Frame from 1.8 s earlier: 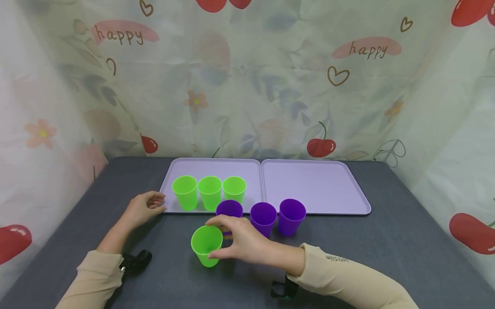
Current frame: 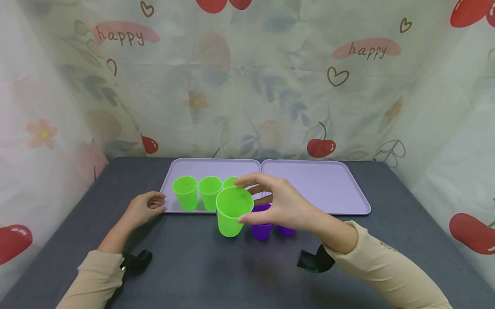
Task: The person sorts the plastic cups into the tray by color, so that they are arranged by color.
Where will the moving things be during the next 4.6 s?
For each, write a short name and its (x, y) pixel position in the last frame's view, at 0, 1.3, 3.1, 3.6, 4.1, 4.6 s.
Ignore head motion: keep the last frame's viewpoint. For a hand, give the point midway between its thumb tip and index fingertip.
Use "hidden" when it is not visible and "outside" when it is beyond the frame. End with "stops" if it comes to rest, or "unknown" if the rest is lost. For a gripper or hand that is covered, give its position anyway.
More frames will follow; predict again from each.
green plastic cup: (234, 210) (264, 177) (261, 181) (258, 187) stops
right hand: (238, 201) (268, 169) (262, 172) (259, 178) (257, 182) (257, 183)

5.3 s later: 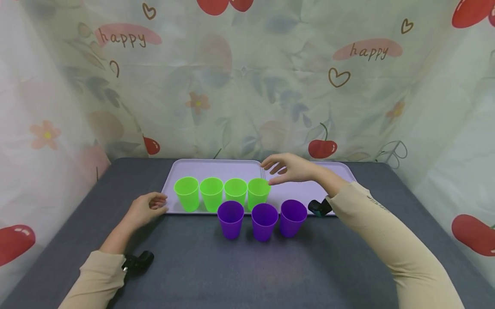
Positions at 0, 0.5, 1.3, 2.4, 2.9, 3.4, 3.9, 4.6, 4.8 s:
purple plastic cup: (230, 219) (230, 219) (230, 219) (230, 219) (230, 219) (231, 219) (232, 217) (230, 201) (230, 195)
left hand: (171, 202) (171, 202) (171, 202) (193, 191) (234, 210) (237, 209) (239, 208) (237, 195) (237, 188)
right hand: (265, 175) (291, 173) (349, 191) (354, 203) stops

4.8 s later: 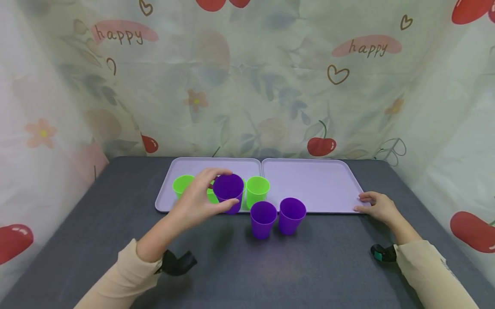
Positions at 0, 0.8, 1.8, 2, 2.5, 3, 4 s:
purple plastic cup: (229, 193) (249, 173) (279, 176) (281, 180) (283, 188) stops
left hand: (235, 186) (253, 167) (281, 171) (284, 175) (286, 182) (284, 185) (275, 182)

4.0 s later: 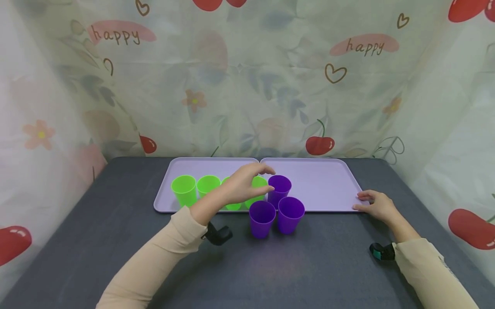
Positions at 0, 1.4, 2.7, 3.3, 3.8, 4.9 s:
purple plastic cup: (261, 219) (262, 219) (260, 212) (262, 206) (268, 195) (296, 169)
left hand: (273, 182) (262, 210) (262, 204) (264, 199) (269, 189) (293, 163)

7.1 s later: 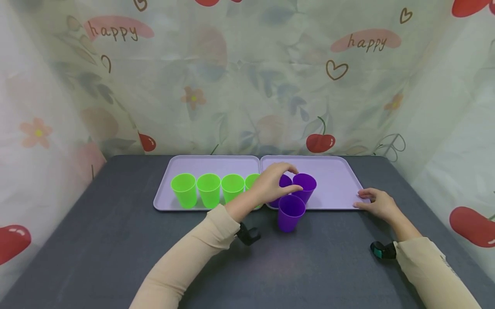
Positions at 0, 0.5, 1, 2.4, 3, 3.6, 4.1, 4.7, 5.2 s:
purple plastic cup: (291, 213) (291, 213) (291, 213) (291, 214) (292, 213) (294, 209) (307, 199) (325, 191) (332, 185)
left hand: (298, 181) (288, 197) (288, 208) (292, 206) (293, 206) (295, 202) (307, 194) (323, 187) (329, 182)

